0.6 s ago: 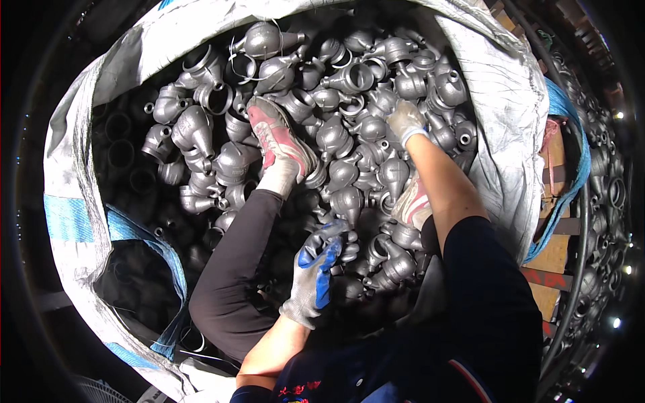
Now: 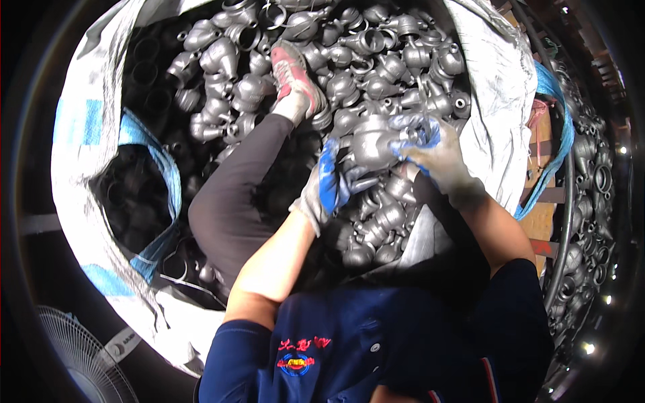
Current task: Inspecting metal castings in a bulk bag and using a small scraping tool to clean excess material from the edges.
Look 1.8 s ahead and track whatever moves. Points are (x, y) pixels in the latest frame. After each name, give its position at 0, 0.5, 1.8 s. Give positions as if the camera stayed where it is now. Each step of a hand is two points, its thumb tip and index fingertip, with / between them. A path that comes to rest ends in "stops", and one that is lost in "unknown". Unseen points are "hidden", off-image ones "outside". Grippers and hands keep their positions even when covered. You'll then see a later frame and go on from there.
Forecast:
gray metal casting with spout: (373, 143) (358, 163) (349, 177)
small metal scraping tool: hidden (420, 184) (446, 175)
left hand: (336, 141)/(360, 143) (325, 140)/(345, 133) (326, 143)/(358, 145)
right hand: (396, 148)/(399, 126) (393, 202)/(395, 173) (409, 176)/(396, 162)

